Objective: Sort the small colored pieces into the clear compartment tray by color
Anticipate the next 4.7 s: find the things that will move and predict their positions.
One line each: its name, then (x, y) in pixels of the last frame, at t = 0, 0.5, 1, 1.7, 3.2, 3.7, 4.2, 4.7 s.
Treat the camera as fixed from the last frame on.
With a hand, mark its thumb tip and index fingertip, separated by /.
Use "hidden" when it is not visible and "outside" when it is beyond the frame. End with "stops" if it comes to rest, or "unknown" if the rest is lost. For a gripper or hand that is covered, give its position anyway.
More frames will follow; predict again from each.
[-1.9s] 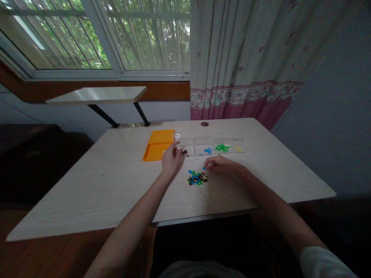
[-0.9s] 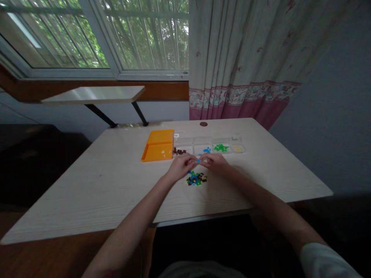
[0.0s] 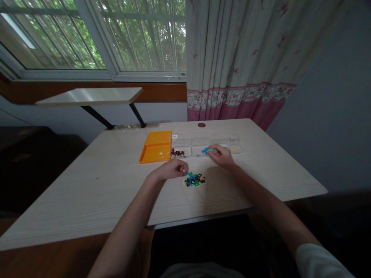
small blue piece: (188, 174) (194, 163) (195, 162) (208, 148) hidden hidden hidden hidden
small yellow piece: hidden hidden hidden hidden (195, 161) (196, 162) (203, 156) (210, 150)
left hand: (186, 175)/(186, 174) (193, 163)/(193, 165) (193, 165)/(194, 166) (189, 171)/(191, 173) (197, 164)/(196, 164) (196, 165)/(195, 165) (192, 168)/(193, 168) (190, 171)/(193, 173)
right hand: (208, 152)/(207, 150) (203, 159)/(201, 153) (198, 164)/(197, 161) (211, 149)/(209, 146) (197, 163)/(196, 162) (198, 164)/(197, 163) (204, 157)/(204, 157) (211, 151)/(210, 151)

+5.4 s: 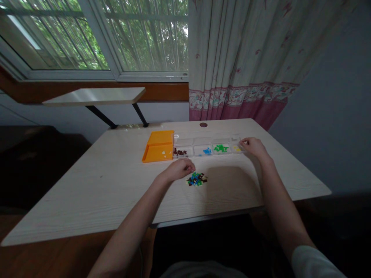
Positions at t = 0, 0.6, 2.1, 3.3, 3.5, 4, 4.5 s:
left hand: (191, 171)/(194, 173) (195, 169)/(196, 169) (198, 162)/(199, 162) (161, 151)/(159, 152) (160, 152)/(158, 153) (199, 165)/(200, 164) (197, 164)/(198, 164)
right hand: (241, 143)/(241, 143) (203, 165)/(200, 163) (201, 163)/(200, 162) (205, 170)/(203, 169) (205, 169)/(203, 170) (202, 165)/(202, 163) (201, 165)/(201, 161)

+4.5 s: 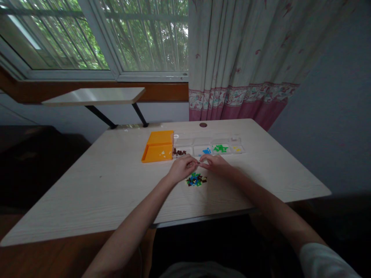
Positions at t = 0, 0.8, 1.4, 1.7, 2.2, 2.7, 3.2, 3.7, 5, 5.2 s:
small brown piece: (199, 163) (185, 148) hidden hidden hidden hidden hidden hidden hidden hidden
small green piece: hidden hidden (198, 168) (199, 163) (198, 163) (208, 152) (211, 150) hidden hidden hidden
small green piece: hidden hidden hidden hidden hidden hidden hidden (193, 171) (206, 152) (208, 151)
left hand: (197, 164)/(198, 164) (184, 151)/(184, 151) (180, 150)/(179, 152) (196, 163)/(197, 163) (197, 164)/(196, 164) (194, 173)/(190, 174) (192, 175)/(190, 176) (192, 171)/(190, 173) (195, 170)/(195, 171) (193, 171)/(197, 172)
right hand: (201, 165)/(201, 161) (202, 174)/(200, 174) (201, 169)/(200, 168) (201, 163)/(200, 163) (200, 165)/(200, 163) (208, 154)/(207, 153) (211, 152)/(209, 151) (221, 146)/(221, 145) (208, 155)/(206, 152) (210, 152)/(209, 150)

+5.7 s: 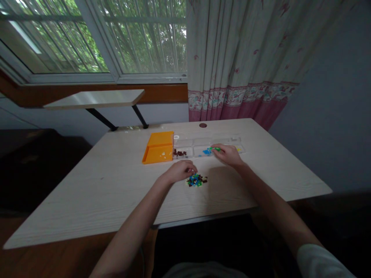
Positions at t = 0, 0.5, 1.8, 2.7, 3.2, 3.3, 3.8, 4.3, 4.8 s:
small green piece: hidden hidden (205, 157) (211, 150) hidden hidden hidden hidden hidden
left hand: (194, 173)/(197, 173) (195, 170)/(196, 171) (188, 184)/(186, 181) (191, 181)/(188, 179) (195, 166)/(195, 166) (196, 164)/(197, 164) (198, 165)/(196, 160) (199, 165)/(197, 164) (199, 164)/(198, 163)
right hand: (214, 150)/(212, 147) (219, 147)/(218, 145) (206, 157)/(206, 157) (212, 151)/(212, 150) (223, 144)/(221, 143) (218, 147)/(216, 145) (199, 164)/(199, 163) stops

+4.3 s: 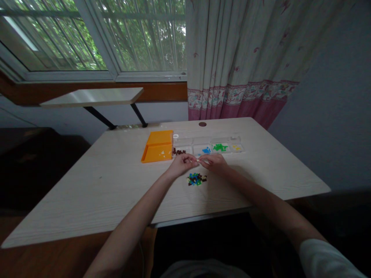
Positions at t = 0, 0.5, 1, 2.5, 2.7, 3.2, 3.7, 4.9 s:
small white piece: (198, 160) (198, 160) (192, 154) hidden hidden hidden hidden hidden
small brown piece: hidden hidden hidden (200, 169) (200, 170) (198, 164) (194, 157) hidden
left hand: (199, 164)/(196, 163) (199, 163)/(197, 161) (192, 156)/(192, 154) (182, 157)/(184, 157) (192, 166)/(194, 166) (198, 167)/(198, 165) (193, 160)/(193, 158) (179, 151)/(179, 148)
right hand: (199, 161)/(198, 161) (199, 162)/(199, 161) (199, 170)/(199, 169) (204, 170)/(202, 169) (202, 169)/(201, 168) (200, 164)/(200, 163) (202, 173)/(204, 169) (210, 178)/(212, 173)

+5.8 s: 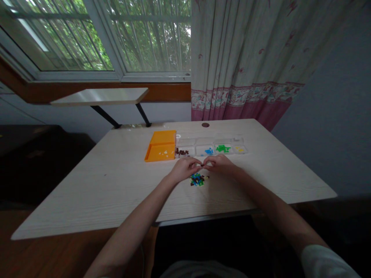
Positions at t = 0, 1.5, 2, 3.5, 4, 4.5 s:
small brown piece: (202, 165) (191, 148) (187, 147) (191, 152) stops
small brown piece: hidden hidden (200, 175) (202, 165) stops
left hand: (201, 168)/(202, 164) (188, 152)/(189, 149) (186, 150)/(185, 148) (201, 166)/(200, 167) stops
right hand: (204, 167)/(204, 165) (202, 178)/(202, 178) (201, 176)/(201, 176) (204, 166)/(202, 164) stops

